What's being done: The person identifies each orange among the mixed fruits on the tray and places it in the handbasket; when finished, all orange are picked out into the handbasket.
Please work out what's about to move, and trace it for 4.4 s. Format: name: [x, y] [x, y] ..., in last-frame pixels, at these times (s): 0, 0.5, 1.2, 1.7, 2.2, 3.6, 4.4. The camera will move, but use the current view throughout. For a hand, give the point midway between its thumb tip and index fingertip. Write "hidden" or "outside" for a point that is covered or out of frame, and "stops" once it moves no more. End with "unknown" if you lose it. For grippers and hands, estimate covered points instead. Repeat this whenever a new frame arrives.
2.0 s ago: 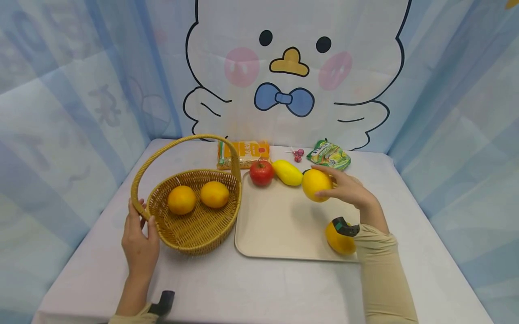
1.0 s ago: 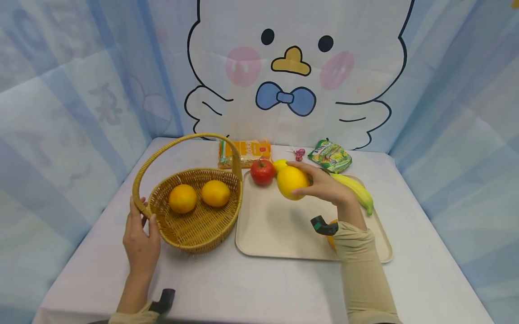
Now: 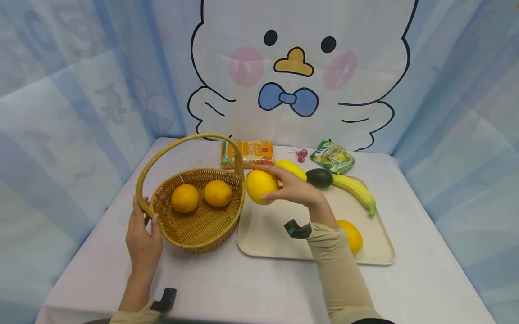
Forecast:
yellowish orange: [262, 186] [236, 194] [209, 202] [196, 214] [190, 219] [196, 228] [197, 228]
right hand: [259, 182] [234, 188] [206, 197] [193, 209] [187, 214] [188, 219] [208, 201]

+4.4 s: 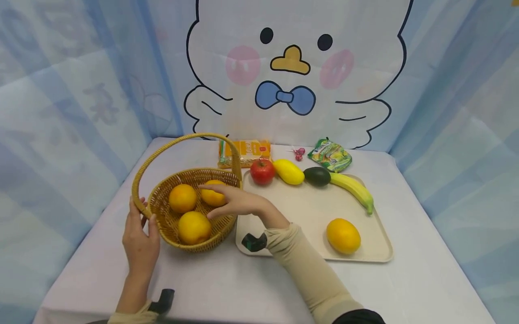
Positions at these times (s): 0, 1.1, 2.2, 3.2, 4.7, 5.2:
orange: [344, 236] [344, 236] [344, 236] [344, 236] [343, 226] [336, 218]
right hand: [206, 200] [255, 185] [317, 187] [345, 218] [338, 218] [332, 211]

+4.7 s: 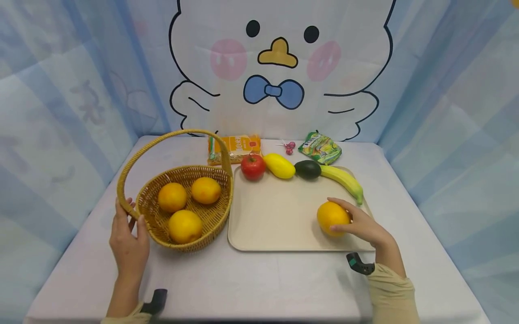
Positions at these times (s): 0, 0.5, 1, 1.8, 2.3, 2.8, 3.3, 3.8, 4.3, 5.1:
orange: [333, 219] [326, 211] [314, 204] [294, 196] [279, 192] [264, 191] [234, 191] [216, 194] [205, 201] [205, 212]
right hand: [329, 211] [323, 205] [311, 199] [292, 190] [278, 188] [262, 186] [233, 184] [213, 188] [202, 194] [203, 194]

